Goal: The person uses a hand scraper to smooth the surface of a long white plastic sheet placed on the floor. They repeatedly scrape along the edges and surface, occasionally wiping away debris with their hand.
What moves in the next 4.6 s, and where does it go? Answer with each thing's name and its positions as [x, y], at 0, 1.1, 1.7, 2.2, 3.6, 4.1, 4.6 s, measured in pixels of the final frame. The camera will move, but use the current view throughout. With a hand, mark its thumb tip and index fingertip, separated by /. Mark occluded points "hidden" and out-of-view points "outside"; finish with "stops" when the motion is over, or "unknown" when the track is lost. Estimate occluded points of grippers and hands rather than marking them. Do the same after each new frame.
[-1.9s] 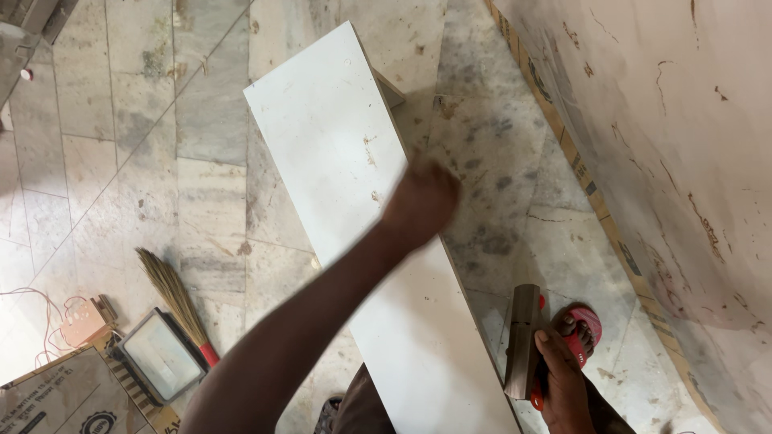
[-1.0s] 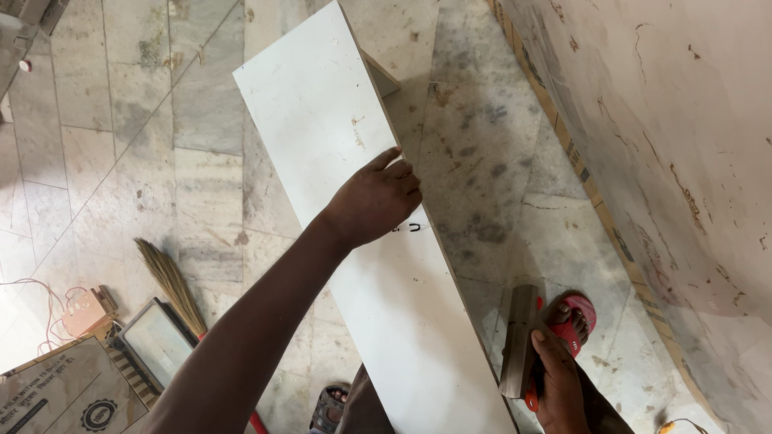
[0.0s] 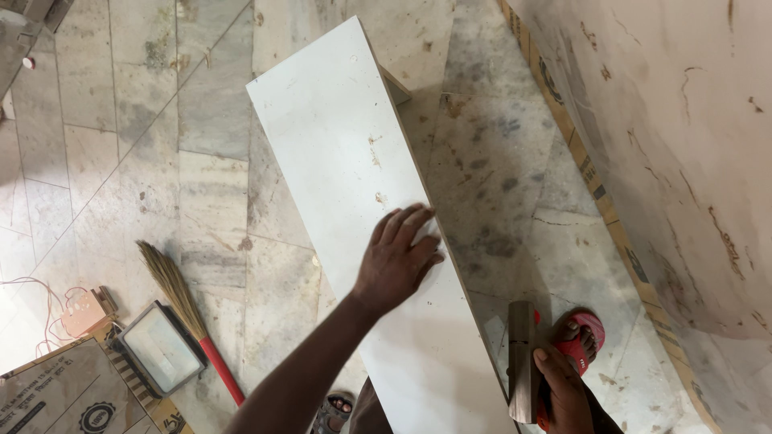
metal hand plane with red knob: [523, 360] [539, 322] [406, 214] [410, 166] [292, 183] [273, 162] [291, 171]
left hand: [442, 255]/[434, 236] [305, 160]/[245, 139] [345, 193]/[303, 136] [321, 201]/[250, 174] [317, 232]/[254, 238] [334, 239]/[266, 242] [305, 238]/[270, 234]
right hand: [542, 350]/[524, 341] [552, 314]/[544, 302] [397, 212]/[407, 195] [400, 148]/[416, 138] [280, 194]/[298, 172] [250, 167]/[276, 162] [273, 171]/[291, 173]

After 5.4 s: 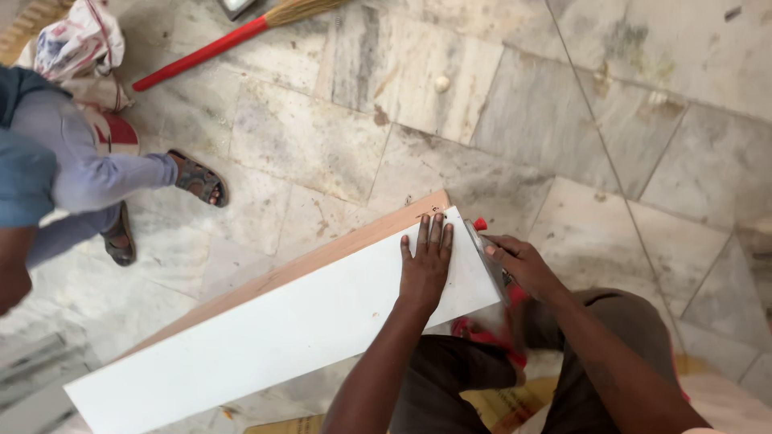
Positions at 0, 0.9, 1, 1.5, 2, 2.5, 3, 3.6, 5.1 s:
metal hand plane with red knob: [489, 259] [470, 155] [480, 166] [508, 209] [515, 213] [510, 207] [518, 224] [509, 210] [480, 156]
left hand: [437, 262]/[449, 220] [401, 200]/[394, 128] [408, 199]/[404, 128] [465, 183]/[426, 159] [473, 184]/[451, 154] [473, 183]/[452, 153] [470, 180]/[448, 151] [469, 181]/[447, 151] [465, 184]/[441, 154]
right hand: [491, 246]/[484, 237] [472, 143]/[457, 146] [487, 155]/[474, 156] [511, 201]/[501, 174] [517, 205]/[505, 184] [514, 203]/[501, 182] [518, 212]/[503, 189] [510, 203]/[497, 180] [480, 151]/[465, 129]

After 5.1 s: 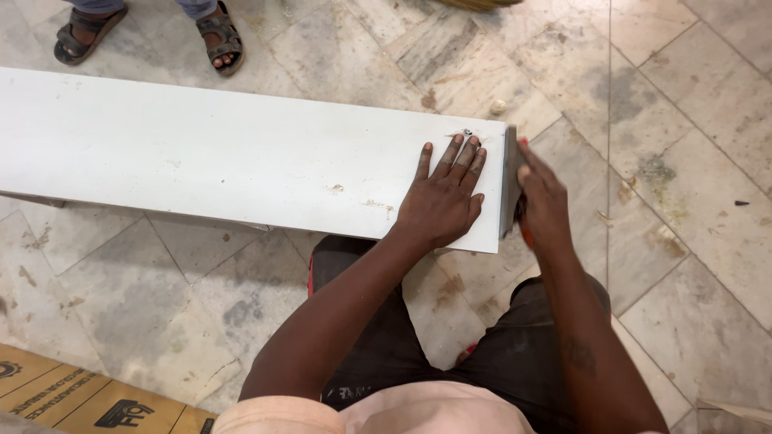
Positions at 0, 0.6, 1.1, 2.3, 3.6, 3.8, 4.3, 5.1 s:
metal hand plane with red knob: [513, 182] [520, 156] [525, 181] [528, 245] [531, 200] [527, 232] [532, 177] [532, 227]
left hand: [481, 195]/[480, 150] [487, 196]/[486, 149] [492, 198]/[491, 151] [500, 181]/[501, 151] [506, 181]/[490, 184] [505, 181]/[492, 183] stops
right hand: [523, 172]/[517, 148] [536, 138]/[529, 118] [539, 168]/[533, 145] [541, 240]/[542, 213] [543, 180]/[539, 159] [541, 225]/[541, 203] [547, 157]/[540, 139] [547, 218]/[544, 195]

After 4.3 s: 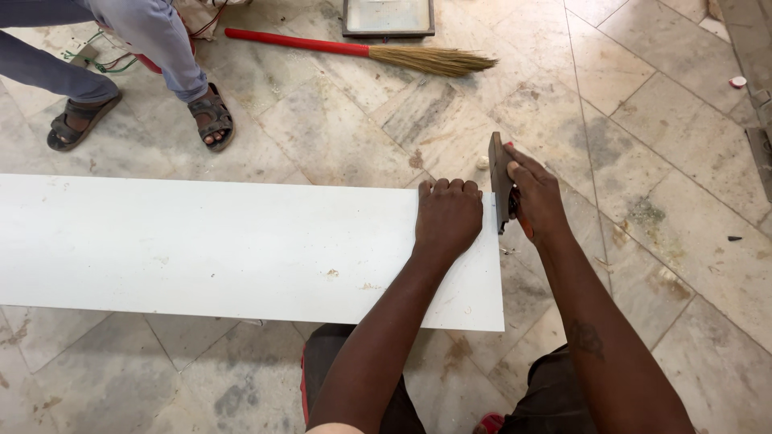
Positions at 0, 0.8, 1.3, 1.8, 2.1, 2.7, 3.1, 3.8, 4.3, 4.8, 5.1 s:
metal hand plane with red knob: [502, 183] [509, 229] [511, 220] [509, 207] [517, 271] [515, 275] [507, 232] [510, 247] [508, 219] [513, 251] [511, 227]
right hand: [511, 164]/[503, 148] [520, 218]/[514, 198] [524, 209]/[518, 189] [520, 191]/[513, 173] [529, 259]/[521, 235] [525, 254]/[520, 233] [519, 221]/[510, 201] [519, 238]/[513, 218] [522, 203]/[514, 183] [529, 238]/[520, 221] [522, 214]/[514, 195]

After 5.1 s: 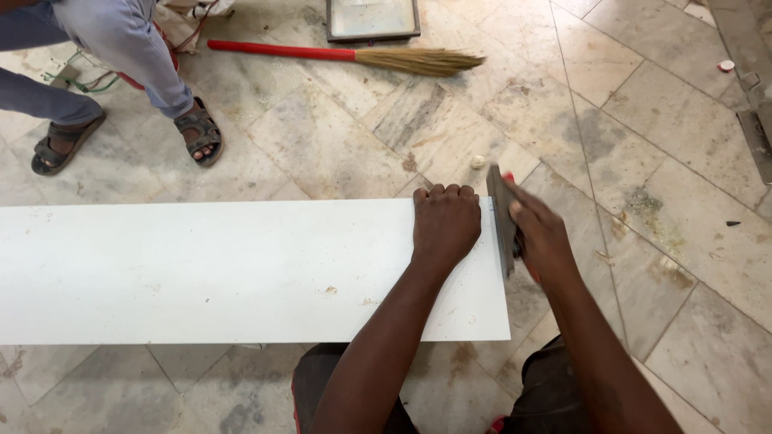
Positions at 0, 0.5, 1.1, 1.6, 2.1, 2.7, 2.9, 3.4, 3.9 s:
metal hand plane with red knob: [504, 221] [499, 188] [507, 233] [512, 275] [512, 259] [514, 258] [525, 327] [505, 223] [522, 315]
left hand: [473, 200]/[464, 205] [471, 202]/[463, 207] [472, 203]/[464, 206] [473, 204]/[466, 210] [486, 218]/[472, 225] [484, 226]/[472, 231] stops
right hand: [514, 207]/[506, 189] [510, 173]/[501, 155] [518, 216]/[507, 197] [523, 256]/[512, 235] [526, 250]/[514, 230] [526, 245]/[513, 223] [538, 307]/[525, 280] [516, 208]/[504, 189] [538, 295]/[523, 272]

